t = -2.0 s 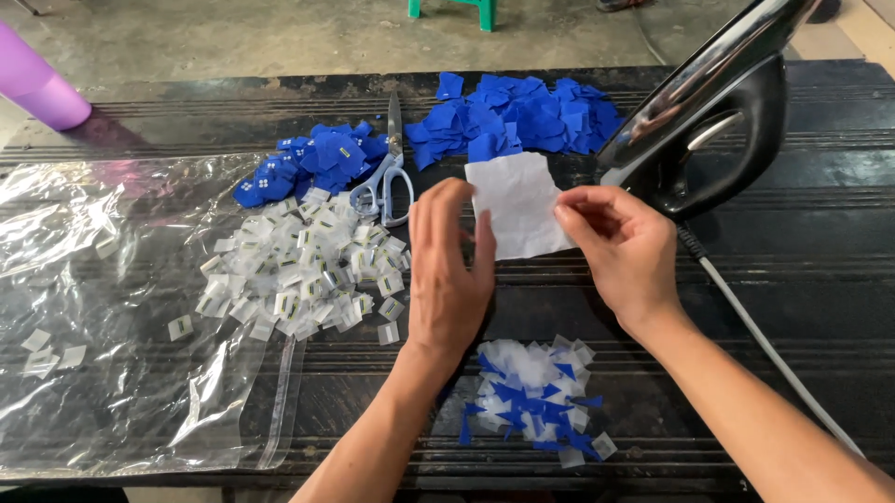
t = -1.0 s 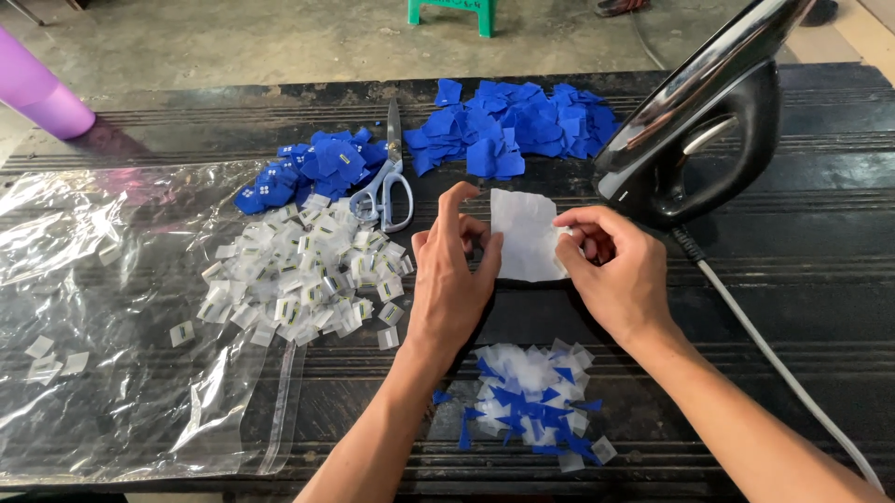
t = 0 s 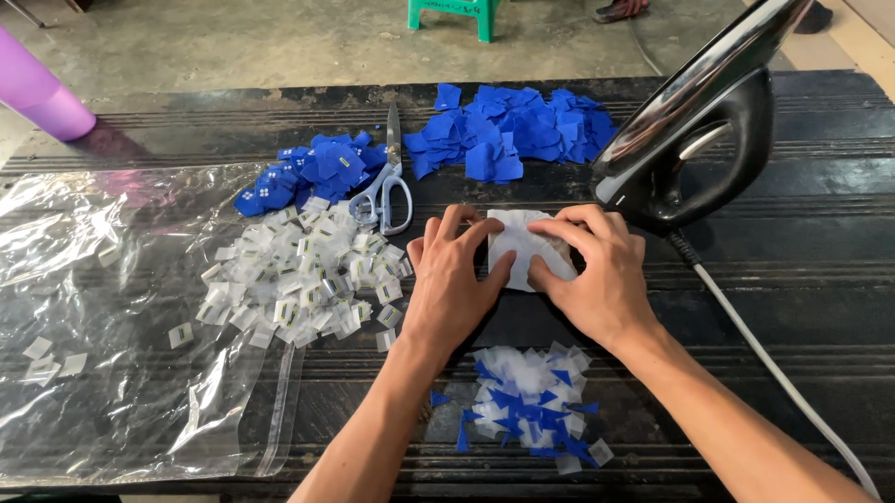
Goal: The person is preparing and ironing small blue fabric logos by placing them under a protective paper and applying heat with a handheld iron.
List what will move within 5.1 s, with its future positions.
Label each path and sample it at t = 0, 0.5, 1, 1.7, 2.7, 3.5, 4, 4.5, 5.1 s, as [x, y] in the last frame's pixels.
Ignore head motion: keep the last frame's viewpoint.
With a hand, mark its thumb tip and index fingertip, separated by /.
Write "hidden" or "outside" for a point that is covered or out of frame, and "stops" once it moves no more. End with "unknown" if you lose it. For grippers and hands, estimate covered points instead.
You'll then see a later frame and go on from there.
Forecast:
black and chrome iron: [696, 126] [696, 126] [696, 126] [654, 161] [667, 248] [665, 247] [666, 248] [676, 226] [692, 107]
right hand: [536, 263]/[533, 233] [554, 231]/[547, 210] [687, 159]/[753, 165] [670, 106]/[693, 153] [590, 208]/[657, 218] [584, 211]/[658, 220] [588, 207]/[666, 223] [609, 180]/[660, 197] [780, 59]/[756, 92]

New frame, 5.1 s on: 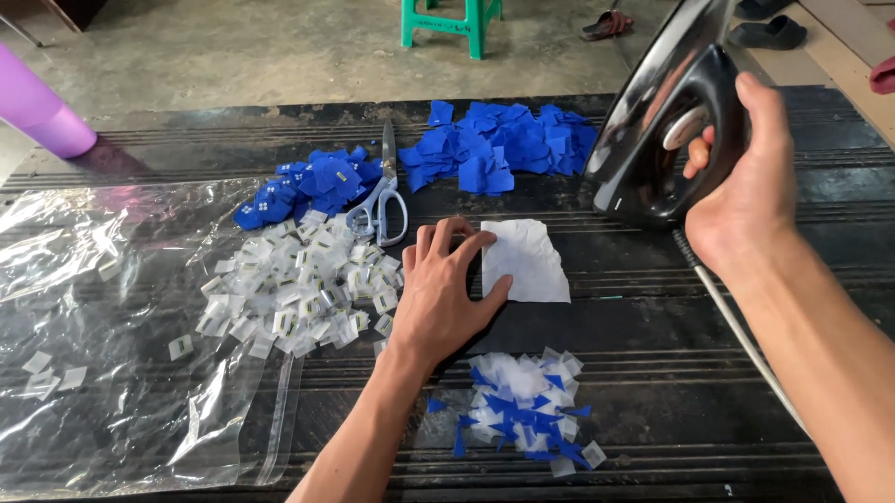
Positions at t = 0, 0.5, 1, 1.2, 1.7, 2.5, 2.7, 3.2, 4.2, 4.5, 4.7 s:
white protective paper sheet: [524, 261] [525, 260] [526, 258] [525, 256] [505, 224] [461, 232] [452, 222] [434, 216] stops
left hand: [510, 278]/[493, 243] [510, 279]/[493, 243] [522, 280]/[494, 239] [520, 316]/[499, 271] [483, 252]/[484, 240] [454, 262]/[450, 241] [467, 240]/[450, 238] [464, 240]/[433, 231] [499, 279]/[493, 242] stops
right hand: [746, 80]/[727, 109] [748, 113]/[724, 149] [739, 134]/[751, 141] [580, 197]/[594, 202] [575, 220]/[577, 230] [520, 262]/[532, 255] [521, 264]/[532, 256] [520, 265]/[530, 258] [508, 270]/[516, 251] stops

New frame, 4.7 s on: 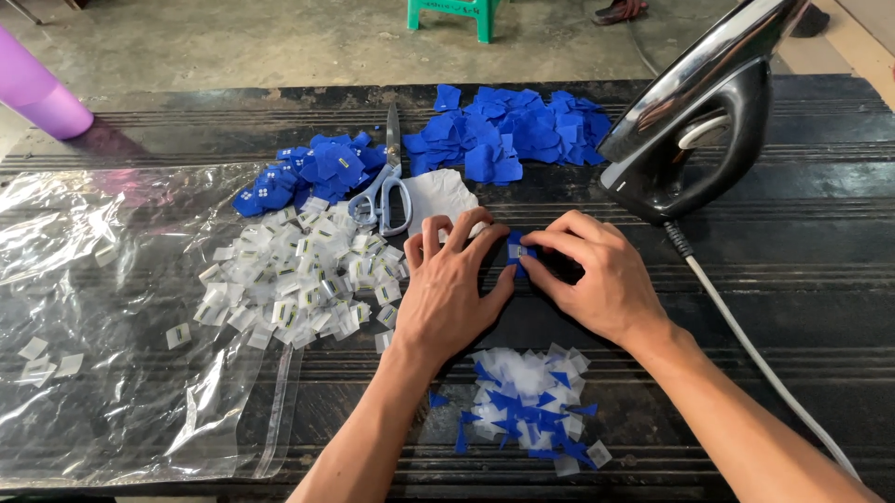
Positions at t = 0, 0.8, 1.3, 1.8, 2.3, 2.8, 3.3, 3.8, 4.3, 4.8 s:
small blue fabric piece: [520, 251] [521, 256] [521, 256] [521, 255] [523, 256] [519, 256] [496, 239] [404, 169] [343, 147] [336, 160]
small clear transfer film: [517, 251] [518, 254] [518, 255] [544, 271] hidden hidden hidden hidden hidden hidden
left hand: [511, 275]/[504, 238] [509, 276]/[514, 242] [509, 277]/[514, 241] [508, 276]/[513, 240] [508, 273]/[513, 240] [507, 273]/[512, 236] [494, 246]/[484, 206] [403, 177]/[406, 175] [344, 130]/[351, 137] [473, 222]/[473, 219]
right hand: [518, 260]/[525, 243] [521, 261]/[526, 242] [528, 255]/[526, 244] [542, 272]/[555, 269] [544, 348]/[532, 330] [520, 257]/[523, 235] [501, 238]/[499, 223] [498, 228]/[495, 216] [501, 226]/[496, 216] [515, 206]/[509, 192]

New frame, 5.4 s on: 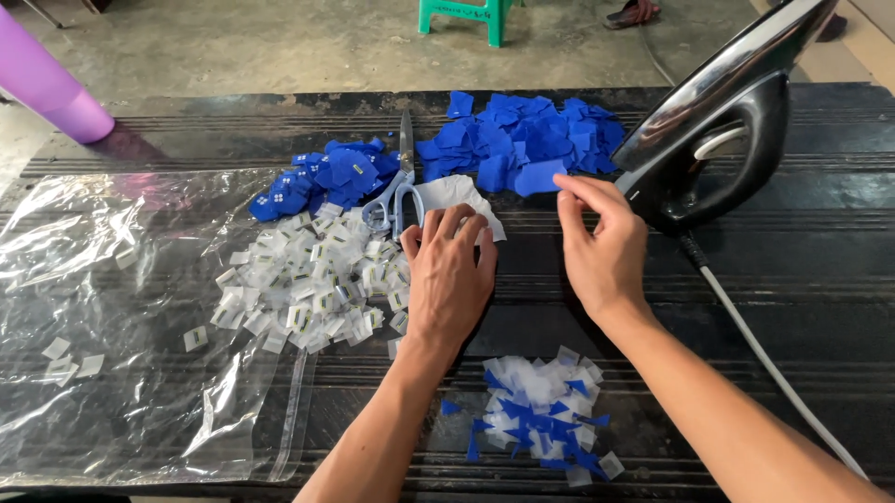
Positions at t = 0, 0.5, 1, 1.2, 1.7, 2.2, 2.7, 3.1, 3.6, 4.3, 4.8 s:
small blue fabric piece: [540, 177] [530, 224] [529, 234] [528, 239] [531, 235] [530, 234] [528, 239] [524, 245] [532, 252] stops
left hand: [487, 235]/[489, 231] [528, 236]/[507, 201] [510, 236]/[514, 218] [497, 233]/[511, 219] [518, 242]/[510, 217] [517, 247]/[506, 216] [513, 242]/[499, 213] [511, 239]/[499, 213] [509, 239]/[500, 215] [530, 256]/[521, 237] [455, 246]/[479, 225]
right hand: [564, 196]/[553, 177] [550, 235]/[555, 219] [560, 234]/[563, 218] [552, 240]/[562, 219] [558, 237]/[567, 220] [556, 239]/[567, 221] [545, 257]/[540, 228] [541, 250]/[539, 243] [542, 253]/[548, 235] [541, 265]/[539, 241] [536, 266]/[538, 245]

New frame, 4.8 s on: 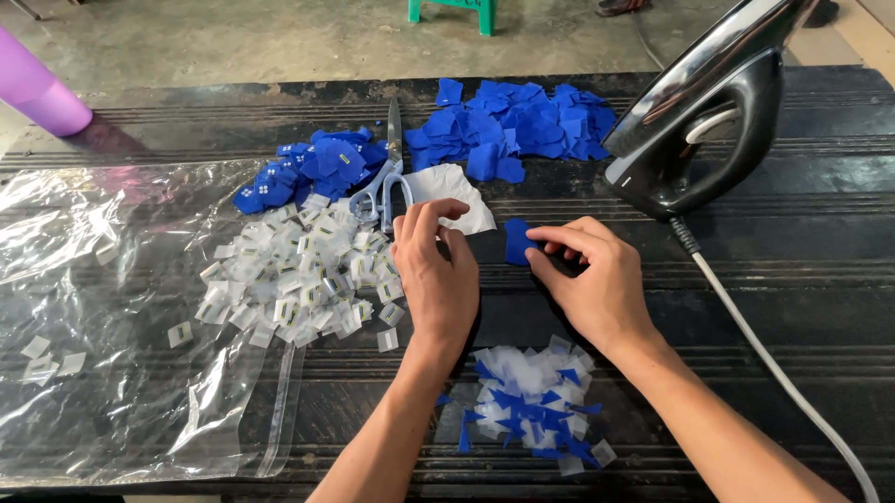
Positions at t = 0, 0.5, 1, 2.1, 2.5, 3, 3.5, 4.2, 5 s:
small clear logo transfer label: hidden hidden hidden hidden hidden [470, 219] [523, 239] [525, 238] [515, 241]
left hand: [443, 235]/[466, 214] [443, 235]/[465, 216] [449, 236]/[468, 219] [364, 249]/[350, 223] [350, 241]/[338, 216] [470, 214]/[436, 192] [516, 239]/[493, 204] [513, 233]/[488, 205] [512, 256]/[504, 234]
right hand: [526, 254]/[527, 233] [563, 233]/[545, 221] [557, 239]/[539, 227] [556, 241]/[536, 232] [557, 241]/[537, 232] [537, 235]/[525, 230] [534, 239]/[532, 226] [523, 248]/[531, 229] [526, 250]/[522, 234]

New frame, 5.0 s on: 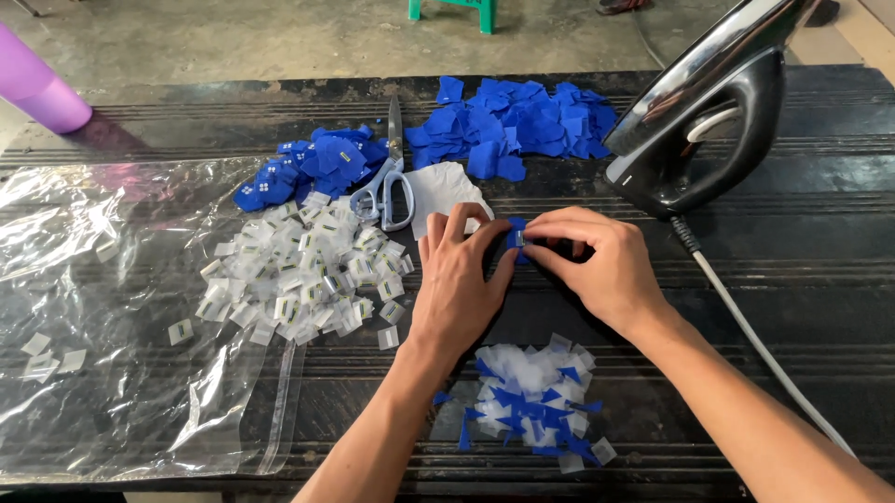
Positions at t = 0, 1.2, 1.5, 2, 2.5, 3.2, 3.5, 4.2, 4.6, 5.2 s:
white protective paper sheet: [443, 196] [443, 196] [443, 196] [443, 196] [443, 196] [444, 191] [519, 215] [539, 236] [538, 245] [534, 246]
left hand: [512, 254]/[505, 232] [513, 256]/[504, 230] [512, 257]/[505, 231] [511, 257]/[504, 232] [496, 241]/[497, 221] [446, 221]/[443, 189] [503, 245]/[518, 217] [530, 270]/[544, 243] [523, 244]/[511, 210] [519, 264]/[506, 227]
right hand: [527, 248]/[522, 232] [524, 247]/[520, 225] [524, 248]/[521, 224] [533, 247]/[532, 212] [531, 251]/[528, 217] [566, 215]/[551, 206] [592, 192]/[570, 185] [569, 214]/[572, 199] [572, 216]/[568, 205] [530, 249]/[538, 230]

